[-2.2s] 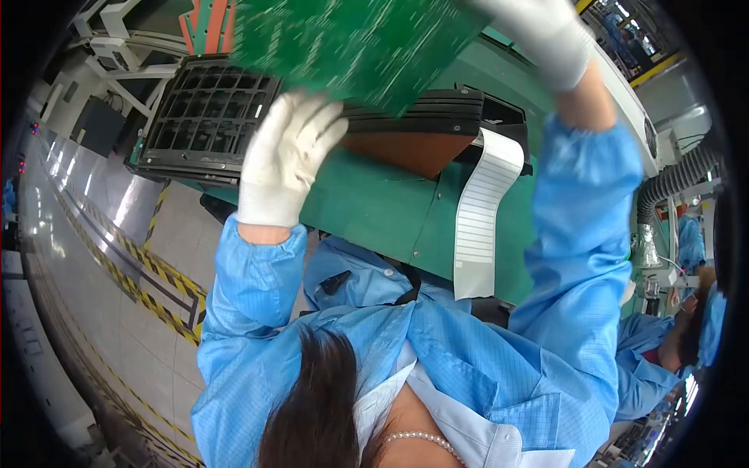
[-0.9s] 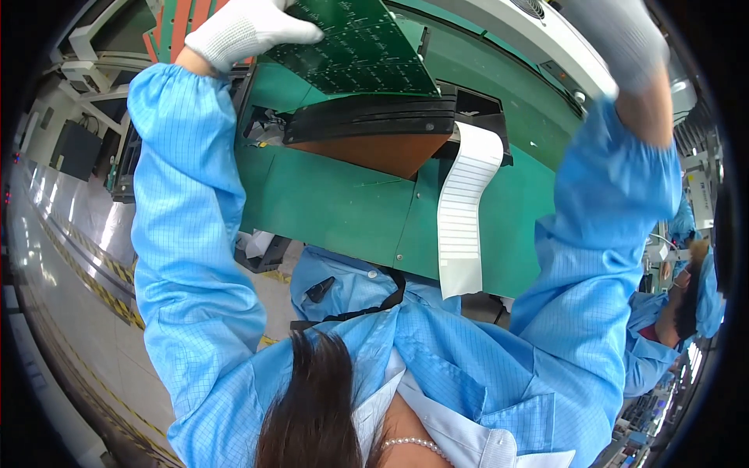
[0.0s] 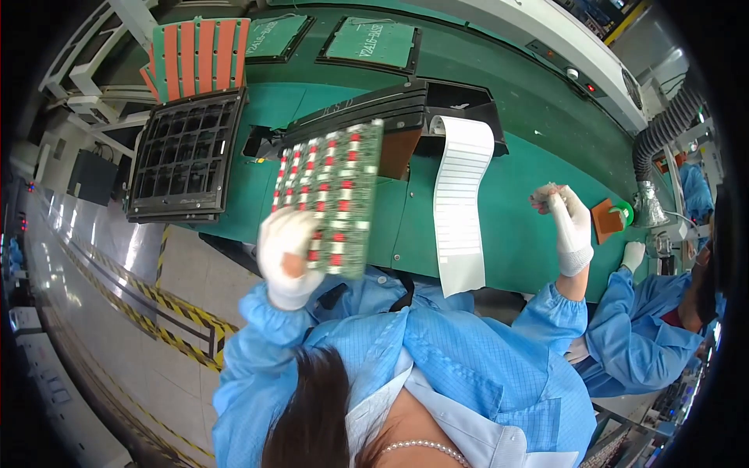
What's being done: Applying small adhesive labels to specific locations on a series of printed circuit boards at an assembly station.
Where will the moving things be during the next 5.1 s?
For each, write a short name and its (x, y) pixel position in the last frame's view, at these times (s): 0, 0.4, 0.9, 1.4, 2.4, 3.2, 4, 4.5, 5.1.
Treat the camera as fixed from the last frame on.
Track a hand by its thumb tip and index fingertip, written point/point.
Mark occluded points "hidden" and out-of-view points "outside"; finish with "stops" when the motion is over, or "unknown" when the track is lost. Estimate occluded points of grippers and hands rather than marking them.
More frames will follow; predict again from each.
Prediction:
green circuit board panel: (330, 197) (437, 173) (561, 229) (559, 229) (551, 229) stops
black board carrier with green hinged lid: (370, 44) (370, 44) (370, 44) (370, 44) (340, 51) (210, 139) (206, 133) (210, 136) (216, 139)
left hand: (313, 237)/(308, 213) (383, 220)/(400, 195) (556, 200)/(525, 193) (319, 68)/(316, 63) (292, 103)/(306, 116) (187, 201)/(183, 207) (130, 174)/(131, 170) stops
right hand: (552, 192)/(539, 197) (599, 227)/(580, 227) (655, 222)/(640, 222) (426, 53)/(429, 61) (435, 29)/(437, 43) (204, 115)/(218, 81) (176, 183)/(157, 166) (170, 82)/(174, 60) (181, 30)/(195, 10)

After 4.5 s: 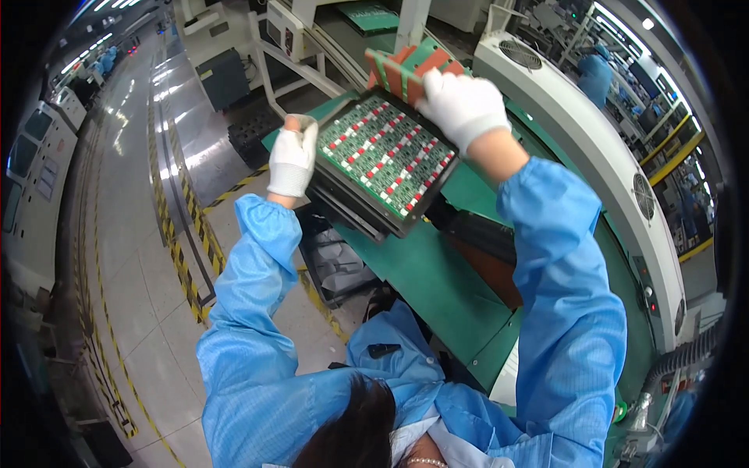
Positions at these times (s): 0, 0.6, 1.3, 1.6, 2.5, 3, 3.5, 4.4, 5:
green circuit board panel: (386, 152) (386, 152) (383, 157) (402, 157) (565, 229) (567, 222) (545, 259) (575, 230) (555, 222)
left hand: (314, 124)/(310, 126) (312, 126)/(308, 127) (322, 131)/(315, 112) (373, 186)/(380, 141) (533, 197)/(546, 184) (534, 191)/(546, 182) (497, 249)/(517, 238) (452, 254)/(451, 239) (471, 248)/(469, 225)
right hand: (421, 100)/(438, 87) (444, 62)/(460, 54) (415, 148)/(422, 141) (420, 140)/(428, 129) (647, 353)/(643, 346) (633, 357)/(631, 350) (624, 358)/(623, 352) (583, 170)/(584, 148) (557, 173)/(555, 149)

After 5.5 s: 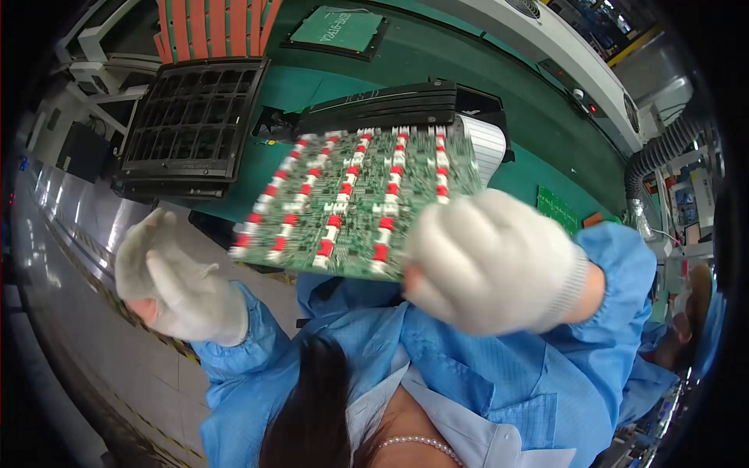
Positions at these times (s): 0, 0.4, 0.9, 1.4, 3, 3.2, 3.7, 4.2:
green circuit board panel: (558, 211) (558, 211) (558, 211) (588, 249) hidden hidden hidden hidden
green circuit board panel: (357, 201) (575, 158) (581, 279) (598, 238) hidden hidden hidden (543, 196)
black board carrier with green hinged lid: (336, 30) (336, 30) (336, 30) (336, 30) (336, 30) (357, 36) (386, 31) (411, 37)
left hand: (145, 266)/(126, 237) (272, 183)/(272, 166) (487, 252)/(495, 229) (526, 269)/(545, 254) (324, 27)/(312, 30) (320, 35)/(313, 38) (352, 28)/(347, 38) (371, 43)/(372, 61)
right hand: (424, 253)/(437, 240) (634, 213)/(647, 186) (601, 320)/(594, 308) (613, 282)/(606, 277) (413, 32)/(413, 43) (391, 45)/(394, 55) (429, 34)/(436, 48) (496, 39)/(506, 67)

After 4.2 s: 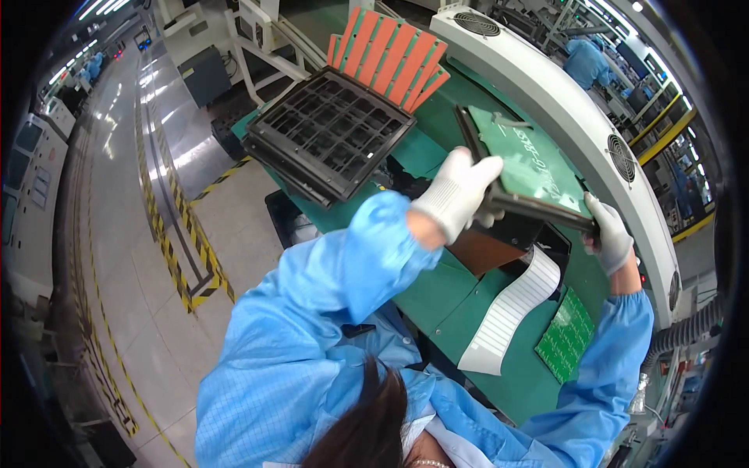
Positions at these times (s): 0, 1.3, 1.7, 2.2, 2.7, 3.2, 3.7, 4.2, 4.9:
green circuit board panel: hidden hidden hidden (336, 134) (336, 134) (336, 135) (351, 118) (488, 165) (488, 159)
black board carrier with green hinged lid: (527, 167) (331, 136) (335, 130) (336, 139) (335, 141) (349, 163) stops
left hand: (498, 160)/(490, 172) (292, 109)/(283, 95) (272, 100)/(274, 94) (270, 99)/(275, 94) (266, 102)/(267, 100) (292, 108)/(296, 97) (294, 124)/(314, 92) (445, 155)/(455, 141) (453, 140)/(466, 127)
right hand: (586, 191)/(584, 217) (356, 120)/(374, 103) (312, 156)/(315, 134) (388, 78)/(400, 62) (404, 35)/(421, 23) (347, 114)/(350, 108) (331, 98)/(341, 98) (636, 124)/(620, 131) (645, 283)/(630, 279)

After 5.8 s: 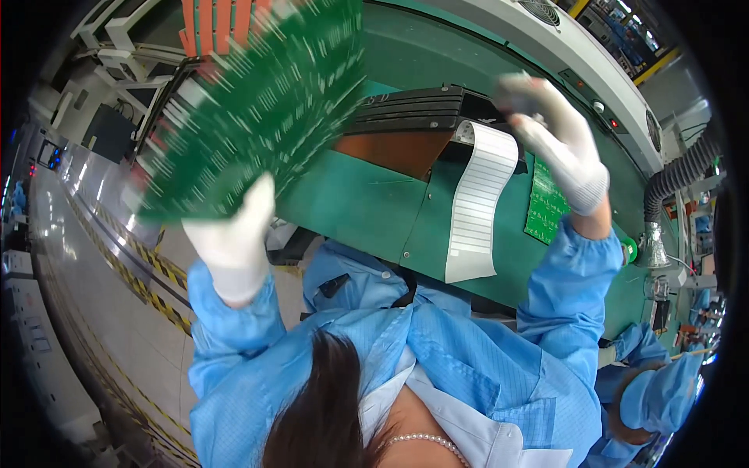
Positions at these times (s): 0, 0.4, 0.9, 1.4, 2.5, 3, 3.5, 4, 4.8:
green circuit board panel: (258, 111) (382, 30) (370, 54) (367, 214) (545, 215) (465, 423) (447, 424) (503, 431) hidden
thin green board edge strip: hidden hidden hidden hidden (344, 182) (387, 174) (388, 161) (342, 197) hidden
left hand: (270, 189)/(249, 158) (328, 153)/(340, 136) (352, 216)/(359, 205) (314, 237)/(315, 219) (324, 129)/(331, 137) (386, 143)/(396, 123) (385, 141)/(399, 137) (340, 172)/(349, 156) (235, 225)/(230, 220)
right hand: (514, 119)/(502, 89) outside (373, 1)/outside (461, 243)/(457, 240) (578, 301)/(587, 283) (450, 455)/(447, 445) (421, 443)/(425, 434) (440, 426)/(444, 418) (517, 123)/(514, 127)

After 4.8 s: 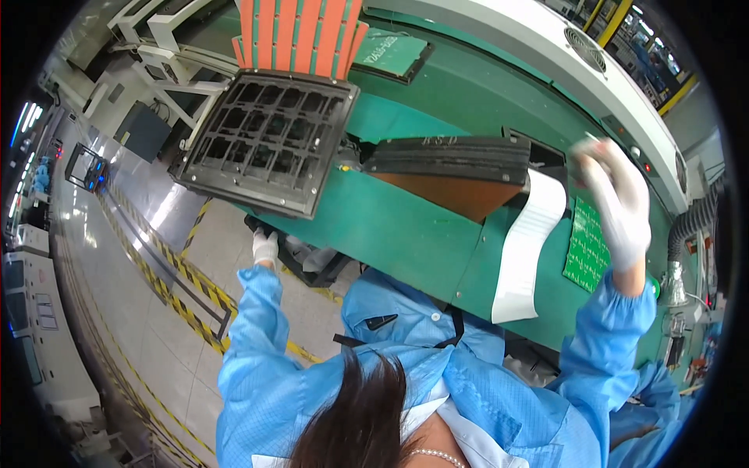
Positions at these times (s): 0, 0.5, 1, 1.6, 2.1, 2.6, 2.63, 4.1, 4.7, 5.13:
black board carrier with green hinged lid: (391, 54) (397, 52) (406, 58) (434, 50) stops
left hand: (278, 232)/(273, 227) (225, 221)/(222, 209) (226, 165)/(210, 164) (235, 162)/(249, 168) (241, 155)/(247, 156) (225, 158)/(233, 158) (223, 159)/(231, 160) (221, 163)/(228, 163) (211, 177)/(224, 170) (202, 162)/(218, 158)
right hand: (585, 161)/(580, 164) (431, 80)/(440, 89) (418, 81)/(427, 86) (363, 21)/(363, 24) (330, 31)/(333, 20) (329, 17)/(339, 7) (331, 16)/(341, 6) (335, 45)/(351, 29) (329, 53)/(355, 33) (386, 27)/(397, 23)

